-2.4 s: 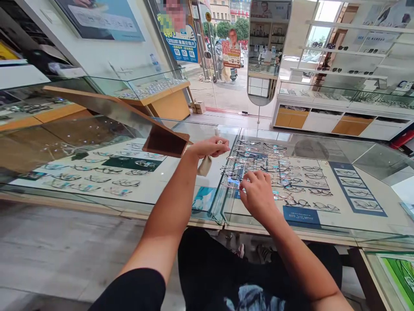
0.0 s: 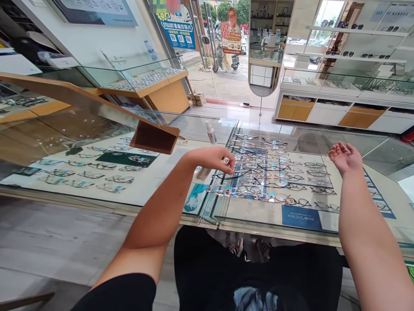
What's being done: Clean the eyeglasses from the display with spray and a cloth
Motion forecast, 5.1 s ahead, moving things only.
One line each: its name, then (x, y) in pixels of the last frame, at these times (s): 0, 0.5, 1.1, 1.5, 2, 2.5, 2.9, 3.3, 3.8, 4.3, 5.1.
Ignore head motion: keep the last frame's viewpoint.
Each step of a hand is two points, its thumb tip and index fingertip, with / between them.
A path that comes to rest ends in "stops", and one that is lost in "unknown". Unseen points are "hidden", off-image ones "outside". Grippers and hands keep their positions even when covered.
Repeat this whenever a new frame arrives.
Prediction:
black round-framed eyeglasses: (232, 175) (248, 149) (255, 140) (263, 141) (263, 138) (266, 138) (266, 139) (263, 140) (254, 127) (266, 138) (283, 136)
beige cleaning cloth: (204, 173) (226, 164) (240, 164) (248, 168) (247, 168) (245, 168) (247, 163) (247, 164) (248, 163) (251, 157) (194, 166)
left hand: (233, 173)/(228, 173) (246, 149)/(239, 150) (251, 142)/(245, 146) (258, 153)/(254, 151) (259, 158)/(256, 147) (260, 158)/(258, 148) (261, 160)/(258, 149) (262, 161)/(258, 149) (255, 145)/(249, 138) (262, 162)/(253, 145) (225, 147)/(212, 149)
right hand: (345, 145)/(343, 142) (344, 145)/(341, 142) (274, 141)/(275, 146) (255, 153)/(263, 159) (259, 148)/(263, 156) (290, 134)/(289, 124) (263, 145)/(272, 130) (272, 148)/(274, 128) (269, 153)/(265, 140) (255, 150)/(252, 150) (273, 139)/(270, 141)

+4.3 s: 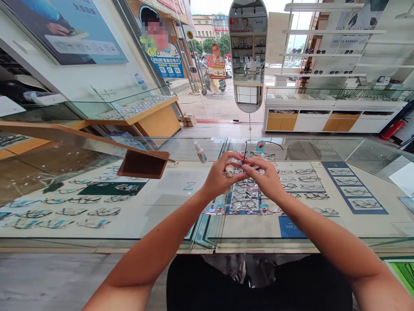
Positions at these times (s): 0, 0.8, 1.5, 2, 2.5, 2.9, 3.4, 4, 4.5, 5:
black round-framed eyeglasses: (246, 155) (263, 150) (264, 152) (261, 150) (252, 157) (252, 162) (250, 164) (256, 155) (265, 147) (267, 146)
beige cleaning cloth: (229, 175) (182, 188) (179, 186) (176, 184) stops
small white spray bottle: (201, 153) (201, 153) (198, 153) (214, 154) (218, 158) (224, 163) (225, 165) (214, 156) (177, 150) (174, 151)
left hand: (250, 175)/(241, 160) (215, 164)/(202, 168) (206, 155)/(201, 151) (217, 148)/(218, 148) (210, 135)/(226, 160) (227, 149)/(233, 162) (232, 155)/(232, 169) (217, 146)/(222, 155) (187, 154)/(183, 149) (185, 151)/(175, 143)
right hand: (243, 165)/(240, 164) (258, 152)/(256, 154) (260, 150)/(259, 155) (256, 154)/(256, 159) (247, 163)/(247, 169) (244, 164)/(246, 170) (243, 168)/(244, 174) (253, 157)/(250, 161) (264, 147)/(260, 150) (266, 146)/(264, 147)

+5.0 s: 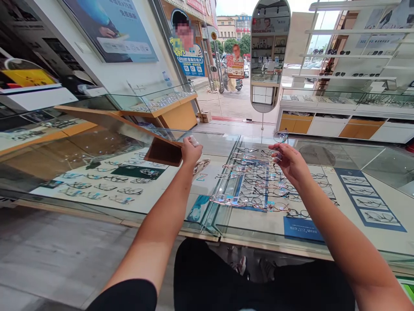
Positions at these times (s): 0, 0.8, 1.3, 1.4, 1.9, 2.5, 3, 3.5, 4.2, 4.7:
black round-framed eyeglasses: (279, 145) (279, 146) (280, 146) (280, 143) (287, 117) (278, 122) (270, 130) (274, 126) (273, 126) (274, 121)
beige cleaning cloth: (201, 166) (200, 167) (206, 151) (212, 145) (258, 129) (268, 136) (255, 133) (259, 136) (260, 135) (264, 133)
left hand: (201, 145)/(193, 137) (213, 163)/(206, 161) (206, 135)/(205, 138) (209, 126)/(207, 129) (253, 101)/(253, 108) (277, 123)/(272, 121) (268, 105)/(255, 115) (267, 104)/(261, 118) (264, 101)/(262, 116) (270, 108)/(264, 116)
right hand: (277, 145)/(275, 147) (277, 146)/(275, 148) (278, 145)/(276, 147) (278, 144)/(276, 146) (290, 93)/(279, 101) (281, 107)/(276, 110) (269, 120)/(267, 126) (279, 114)/(275, 119) (278, 113)/(274, 118) (278, 109)/(273, 114)

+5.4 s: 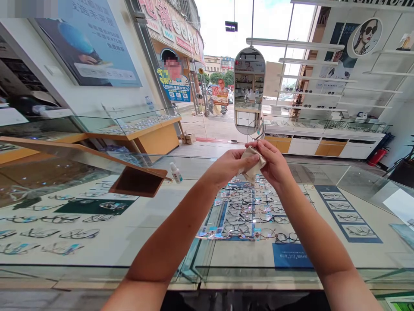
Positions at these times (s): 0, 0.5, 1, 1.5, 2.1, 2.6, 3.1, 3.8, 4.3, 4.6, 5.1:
black round-framed eyeglasses: (256, 145) (255, 147) (250, 143) (249, 148) (249, 148) (252, 148) (253, 153) (257, 152) (254, 152) (256, 158) (254, 150)
beige cleaning cloth: (253, 162) (250, 163) (241, 155) (239, 152) (241, 154) (247, 165) (255, 172) (256, 172) (258, 175) (258, 175) (254, 170)
left hand: (260, 154)/(260, 159) (256, 152)/(258, 160) (251, 145)/(252, 146) (249, 146)/(244, 147) (252, 151)/(249, 152) (255, 156)/(252, 155) (260, 166)/(252, 170) (263, 163)/(259, 155) (263, 163)/(257, 169) (269, 157)/(263, 157) (261, 144)/(257, 147)
right hand: (257, 143)/(255, 145) (257, 141)/(254, 146) (253, 149)/(250, 149) (249, 147)/(253, 151) (249, 157)/(254, 157) (258, 143)/(255, 145) (254, 146)/(251, 148) (258, 146)/(258, 146) (258, 150)/(256, 151) (258, 145)/(258, 147) (260, 138)/(249, 144)

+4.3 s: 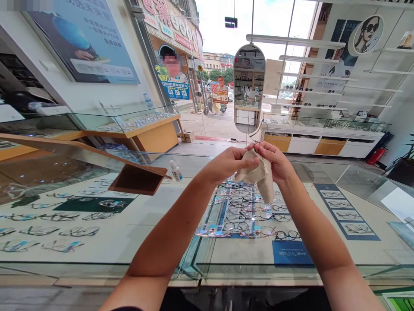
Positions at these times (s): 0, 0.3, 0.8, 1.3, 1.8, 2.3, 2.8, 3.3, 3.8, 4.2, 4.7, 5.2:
black round-framed eyeglasses: (255, 150) (256, 156) (254, 148) (259, 149) (258, 153) (258, 150) (259, 155) (259, 145) (252, 142) (248, 154) (246, 161) (249, 160)
beige cleaning cloth: (258, 174) (259, 173) (254, 168) (260, 168) (256, 169) (260, 169) (256, 169) (261, 166) (241, 144) (242, 146) (240, 149) (243, 148)
left hand: (263, 161)/(257, 167) (269, 156)/(263, 155) (262, 142)/(257, 145) (264, 146)/(263, 154) (273, 157)/(264, 148) (262, 145)/(264, 152) (268, 153)/(262, 149) (256, 140)/(257, 156) (227, 121)/(237, 129) (245, 138)/(245, 142) (245, 131)/(242, 142) (259, 148)/(248, 143)
right hand: (259, 148)/(257, 149) (259, 144)/(259, 145) (261, 136)/(250, 142) (261, 139)/(259, 143) (261, 140)/(259, 144) (262, 140)/(261, 145) (260, 139)/(259, 145) (265, 136)/(263, 142) (257, 142)/(256, 147) (248, 150)/(248, 156) (241, 157)/(241, 163) (253, 152)/(251, 157)

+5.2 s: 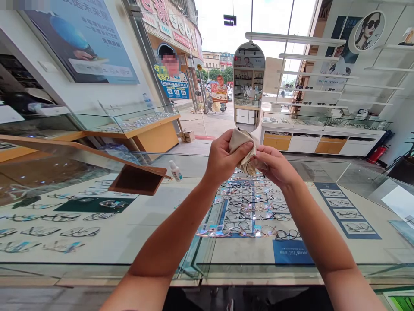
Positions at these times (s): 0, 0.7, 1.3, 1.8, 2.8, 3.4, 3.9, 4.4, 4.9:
black round-framed eyeglasses: (248, 159) (248, 160) (245, 161) (258, 141) (254, 139) (270, 150) (261, 157) (262, 154) (251, 135)
beige cleaning cloth: (243, 147) (240, 149) (239, 148) (230, 137) (240, 142) (212, 176) (227, 156) (223, 154) (208, 146)
left hand: (258, 147)/(247, 142) (253, 141)/(245, 143) (248, 137)/(241, 144) (210, 116)/(218, 117) (236, 129)/(244, 129) (234, 130)/(226, 152) (256, 159)/(248, 132) (254, 155)/(242, 133) (239, 141)/(220, 119)
right hand: (252, 151)/(250, 156) (248, 155)/(244, 159) (241, 157)/(240, 160) (262, 139)/(262, 146) (249, 149)/(248, 154) (264, 141)/(266, 151) (265, 154)/(269, 164) (280, 126)/(291, 149) (306, 121)/(295, 147)

